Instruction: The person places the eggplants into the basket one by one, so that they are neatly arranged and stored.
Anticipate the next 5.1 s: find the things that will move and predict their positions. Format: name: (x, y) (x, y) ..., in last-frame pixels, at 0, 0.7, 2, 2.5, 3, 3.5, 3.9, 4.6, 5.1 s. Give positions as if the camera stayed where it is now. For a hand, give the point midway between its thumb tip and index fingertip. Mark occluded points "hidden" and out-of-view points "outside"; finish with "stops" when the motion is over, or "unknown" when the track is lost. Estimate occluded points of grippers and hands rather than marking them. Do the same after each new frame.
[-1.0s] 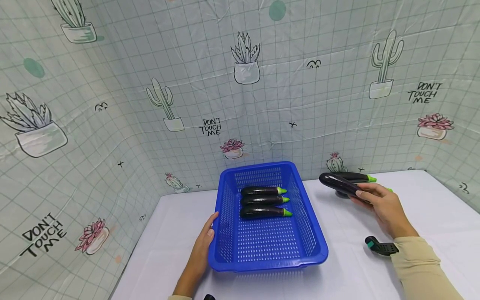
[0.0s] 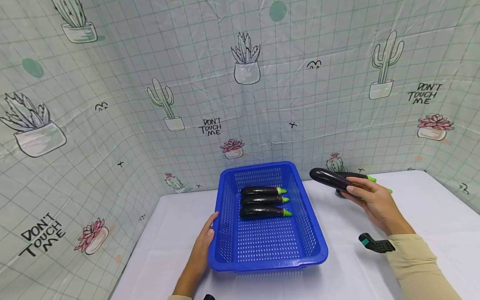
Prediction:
dark purple eggplant with green stem: (335, 181) (330, 177) (304, 187) (300, 187) (296, 185) (288, 187) (281, 190) (270, 197) (266, 203)
right hand: (345, 182) (342, 178) (315, 184) (312, 184) (308, 181) (296, 184) (291, 186) (280, 193) (273, 197)

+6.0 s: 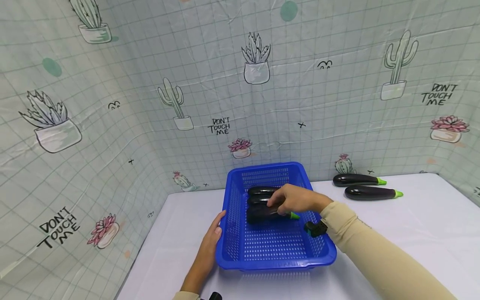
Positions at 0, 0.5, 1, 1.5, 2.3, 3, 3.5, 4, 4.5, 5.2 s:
dark purple eggplant with green stem: (272, 212) (272, 218) (271, 219) (273, 224) stops
right hand: (275, 209) (278, 214) (282, 215) (284, 214) (280, 200) (309, 182) (321, 185) (346, 182) (366, 180) (373, 183)

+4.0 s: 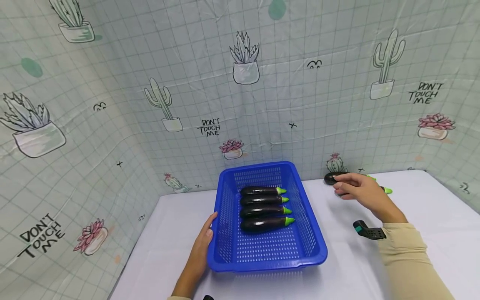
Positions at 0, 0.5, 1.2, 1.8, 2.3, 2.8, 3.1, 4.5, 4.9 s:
dark purple eggplant with green stem: (363, 191) (363, 191) (363, 191) (362, 190) (362, 192) (361, 193) (361, 194) (358, 180) (355, 176)
right hand: (336, 181) (356, 178) (363, 181) (358, 185) (356, 188) (354, 188) (354, 190) (355, 175) (357, 171)

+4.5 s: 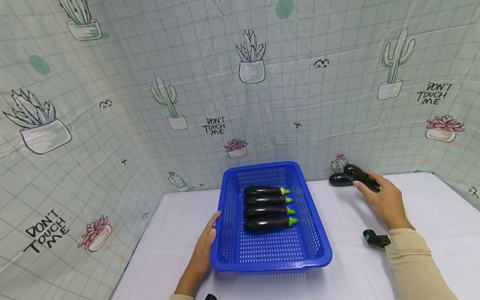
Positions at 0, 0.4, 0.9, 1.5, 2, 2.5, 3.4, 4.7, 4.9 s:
dark purple eggplant with green stem: (365, 181) (362, 177) (357, 178) (348, 178) (341, 175) (336, 173) (321, 178) (304, 184) (299, 189)
right hand: (361, 176) (363, 173) (361, 173) (350, 171) (342, 171) (339, 170) (326, 178) (313, 184) (307, 188)

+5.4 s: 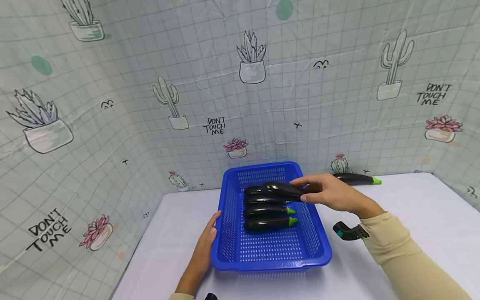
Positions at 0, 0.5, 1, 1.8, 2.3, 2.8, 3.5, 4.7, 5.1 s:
dark purple eggplant with green stem: (287, 193) (276, 199) (270, 206) (266, 214) (266, 216) (267, 223) (268, 230) (269, 235) (270, 235)
right hand: (296, 191) (285, 195) (277, 203) (271, 210) (270, 211) (270, 219) (271, 225) (277, 229) (278, 229)

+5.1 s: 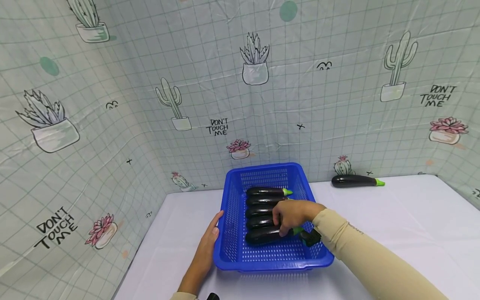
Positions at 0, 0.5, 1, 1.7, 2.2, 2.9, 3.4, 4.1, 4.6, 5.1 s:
right hand: (281, 229) (280, 229) (275, 209) (303, 179) (322, 187) (346, 186) (356, 179) (364, 174) stops

